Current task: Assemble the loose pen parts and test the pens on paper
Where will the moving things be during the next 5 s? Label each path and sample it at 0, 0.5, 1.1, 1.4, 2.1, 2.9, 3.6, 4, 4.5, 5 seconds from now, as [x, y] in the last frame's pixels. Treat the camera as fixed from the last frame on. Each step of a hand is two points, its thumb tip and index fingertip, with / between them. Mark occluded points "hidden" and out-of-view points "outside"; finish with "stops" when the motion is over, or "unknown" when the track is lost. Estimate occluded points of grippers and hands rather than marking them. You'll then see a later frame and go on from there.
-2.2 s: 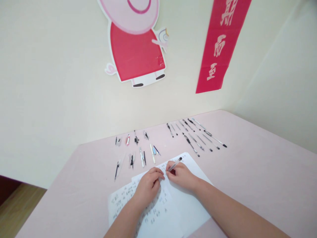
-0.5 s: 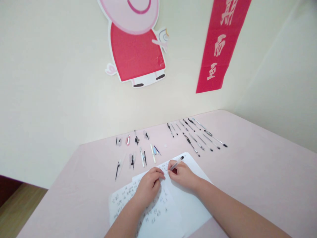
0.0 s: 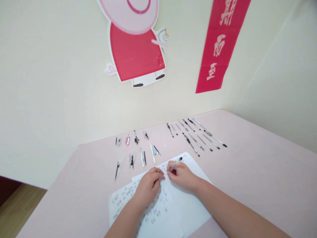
clear gel pen with black end: [175, 165] [177, 163] [176, 164] [176, 164] [182, 171] [170, 149] [166, 153] [163, 154] [153, 173] [158, 166]
left hand: [156, 181]/[166, 180] [156, 181]/[166, 180] [156, 182]/[166, 180] [156, 182]/[166, 180] [154, 177]/[164, 174] [152, 176]/[161, 176] [153, 175]/[161, 175] [152, 168]/[155, 164] [147, 161]/[149, 163] [149, 163]/[148, 162]
right hand: [170, 174]/[169, 175] [171, 172]/[170, 173] [171, 172]/[169, 174] [171, 172]/[170, 174] [170, 164]/[166, 166] [170, 149]/[166, 143] [167, 149]/[163, 143] [162, 150]/[158, 143] [150, 164]/[143, 160] [150, 158]/[144, 154]

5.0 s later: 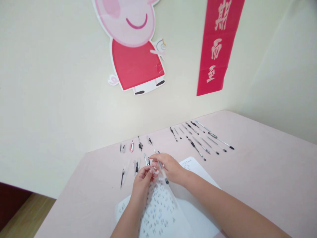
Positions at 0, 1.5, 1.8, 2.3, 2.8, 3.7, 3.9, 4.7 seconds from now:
clear gel pen with black end: [163, 172] [158, 162] [157, 162] [158, 162] [158, 161] [171, 144] [170, 145] [170, 137]
clear pen cap: hidden [166, 145] [165, 147] [166, 148] [165, 149] [166, 138] [166, 140] [169, 132]
left hand: [154, 169]/[153, 168] [156, 171]/[155, 170] [154, 170]/[154, 170] [154, 171]/[155, 171] [152, 169]/[152, 167] [157, 170]/[157, 170] [160, 173]/[160, 172] [160, 174]/[161, 173]
right hand: [154, 164]/[149, 160] [166, 144]/[166, 148] [165, 146]/[164, 150] [166, 147]/[165, 151] [165, 146]/[165, 151] [171, 148]/[167, 143] [172, 150]/[167, 147] [172, 143]/[168, 141]

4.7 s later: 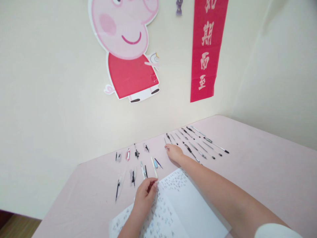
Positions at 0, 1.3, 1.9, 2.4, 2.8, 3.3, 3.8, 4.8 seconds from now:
right hand: [168, 149]/[165, 148] [170, 145]/[168, 142] [172, 146]/[170, 146] [172, 146]/[171, 147] [168, 148]/[167, 150] [166, 150]/[164, 149] [160, 166]/[158, 167] [155, 176]/[159, 176]

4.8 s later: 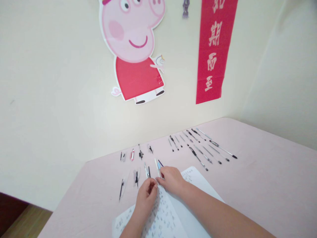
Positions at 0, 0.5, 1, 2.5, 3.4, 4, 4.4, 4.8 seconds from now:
white pen barrel: [158, 167] [158, 168] [157, 164] [145, 179] [141, 178] [135, 178] stops
blue ink refill: [161, 163] [161, 163] [161, 163] [162, 166] [167, 161] [164, 173] stops
left hand: [157, 185]/[157, 187] [157, 183]/[155, 189] [154, 180]/[156, 182] [152, 179]/[152, 177] [148, 177]/[148, 176] [143, 177]/[142, 175] stops
right hand: [158, 178]/[162, 178] [157, 177]/[161, 176] [160, 172]/[162, 175] [165, 169]/[165, 167] [176, 163]/[175, 164] [175, 174]/[173, 175] stops

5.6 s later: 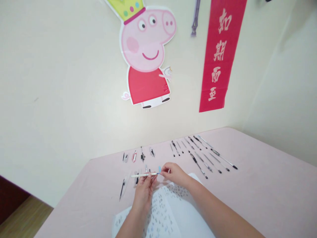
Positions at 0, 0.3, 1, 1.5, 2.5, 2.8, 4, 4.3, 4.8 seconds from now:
small white pen tip: hidden hidden [166, 169] [163, 172] [159, 174] stops
right hand: [162, 173]/[162, 175] [160, 175]/[160, 178] [168, 171]/[165, 170] [164, 175]/[163, 173] [159, 175]/[159, 174] stops

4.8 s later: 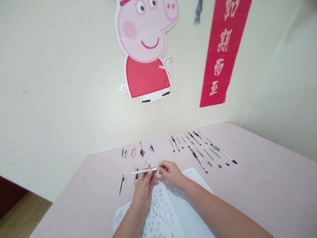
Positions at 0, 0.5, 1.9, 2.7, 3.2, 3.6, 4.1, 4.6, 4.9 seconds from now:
white pen barrel: [144, 171] [145, 171] [145, 171] [146, 171] [149, 172] [154, 167] [181, 171] [180, 181] [180, 181]
left hand: [152, 171]/[150, 169] [153, 171]/[151, 169] [154, 171]/[152, 169] [154, 171]/[153, 169] [156, 173]/[155, 170] [158, 174]/[154, 166] [160, 177]/[159, 168] [159, 189]/[168, 181] [159, 190]/[170, 183]
right hand: [159, 169]/[158, 171] [159, 169]/[159, 170] [159, 169]/[161, 174] [159, 169]/[160, 174] [158, 174]/[157, 172] [160, 171]/[160, 172] [169, 177]/[168, 178] [173, 191]/[171, 191] [173, 192]/[171, 192]

